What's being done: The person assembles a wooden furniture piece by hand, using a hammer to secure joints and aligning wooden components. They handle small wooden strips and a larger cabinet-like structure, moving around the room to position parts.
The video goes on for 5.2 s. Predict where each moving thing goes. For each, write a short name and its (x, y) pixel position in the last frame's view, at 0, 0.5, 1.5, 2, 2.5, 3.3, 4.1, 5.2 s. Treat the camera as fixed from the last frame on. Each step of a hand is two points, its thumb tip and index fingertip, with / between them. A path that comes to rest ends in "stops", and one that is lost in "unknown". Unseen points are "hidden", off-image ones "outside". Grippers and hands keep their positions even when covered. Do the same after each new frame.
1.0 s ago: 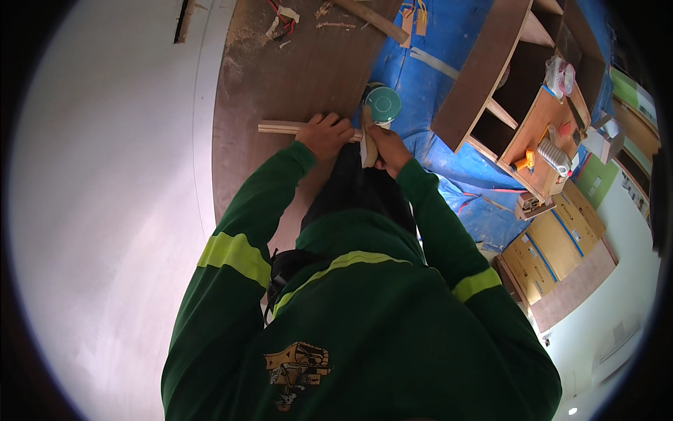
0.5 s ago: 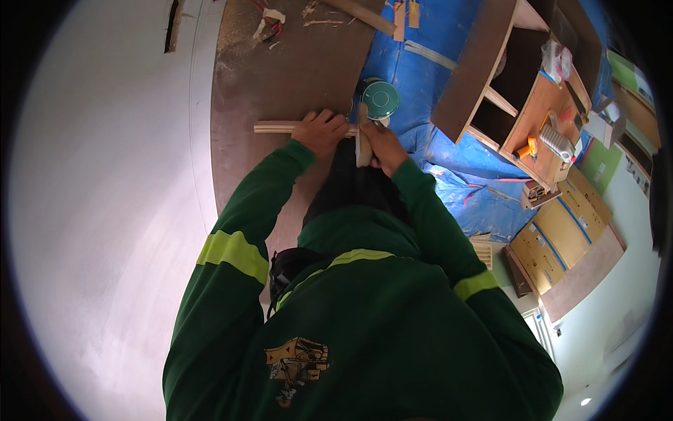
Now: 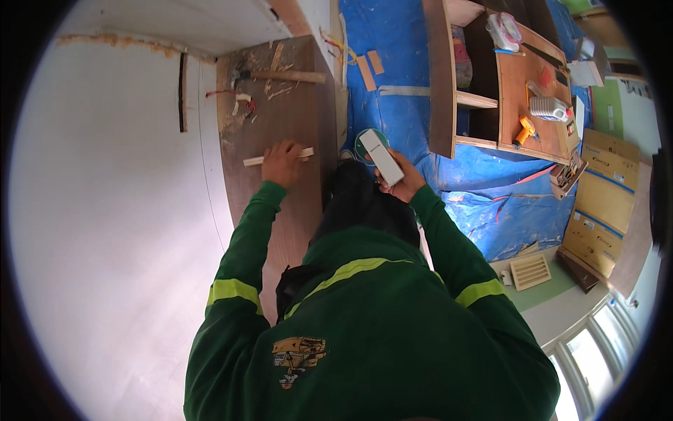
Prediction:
short wooden strip: (279, 157) (256, 140) (296, 143) (317, 146) (311, 140) (316, 115) (289, 12) (293, 11)
wooden hand plane: (381, 157) (386, 162) (360, 214) (334, 200) (305, 180) (323, 178) (302, 88) (293, 70)
left hand: (302, 158)/(302, 150) (272, 163)/(279, 148) (284, 133)/(292, 131) (309, 134)/(320, 136) (307, 133)/(324, 134) (313, 107)/(328, 106) (280, 7)/outside outside/(301, 6)
right hand: (391, 148)/(371, 154) (401, 165)/(376, 154) (364, 220)/(358, 205) (326, 209)/(347, 184) (301, 185)/(318, 164) (319, 183)/(340, 165) (293, 99)/(322, 67) (286, 80)/(314, 53)

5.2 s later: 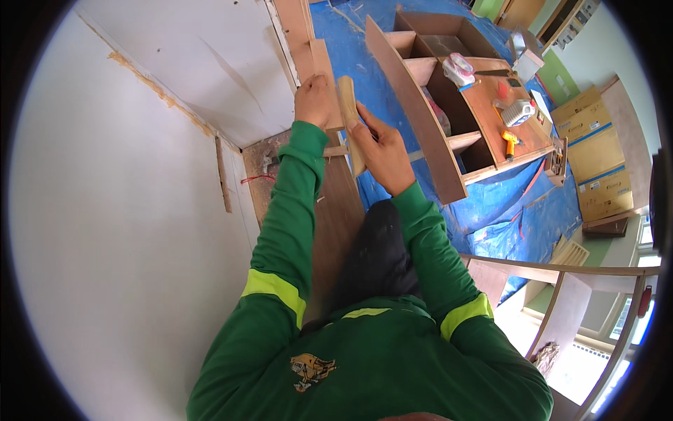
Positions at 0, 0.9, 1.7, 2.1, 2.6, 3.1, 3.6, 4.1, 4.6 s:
short wooden strip: (327, 84) (321, 91) (320, 96) (320, 93) (321, 94) (313, 94) (321, 93) stops
wooden hand plane: (351, 124) (346, 147) (332, 66) (337, 115) (337, 39) (328, 108) (338, 141) (332, 75) (337, 57)
right hand: (354, 128)/(360, 111) (344, 142)/(354, 119) (330, 67)/(337, 59) (338, 113)/(347, 94) (333, 33)/(341, 31) (330, 107)/(343, 89) (336, 138)/(349, 114) (332, 76)/(343, 65) (333, 62)/(343, 53)

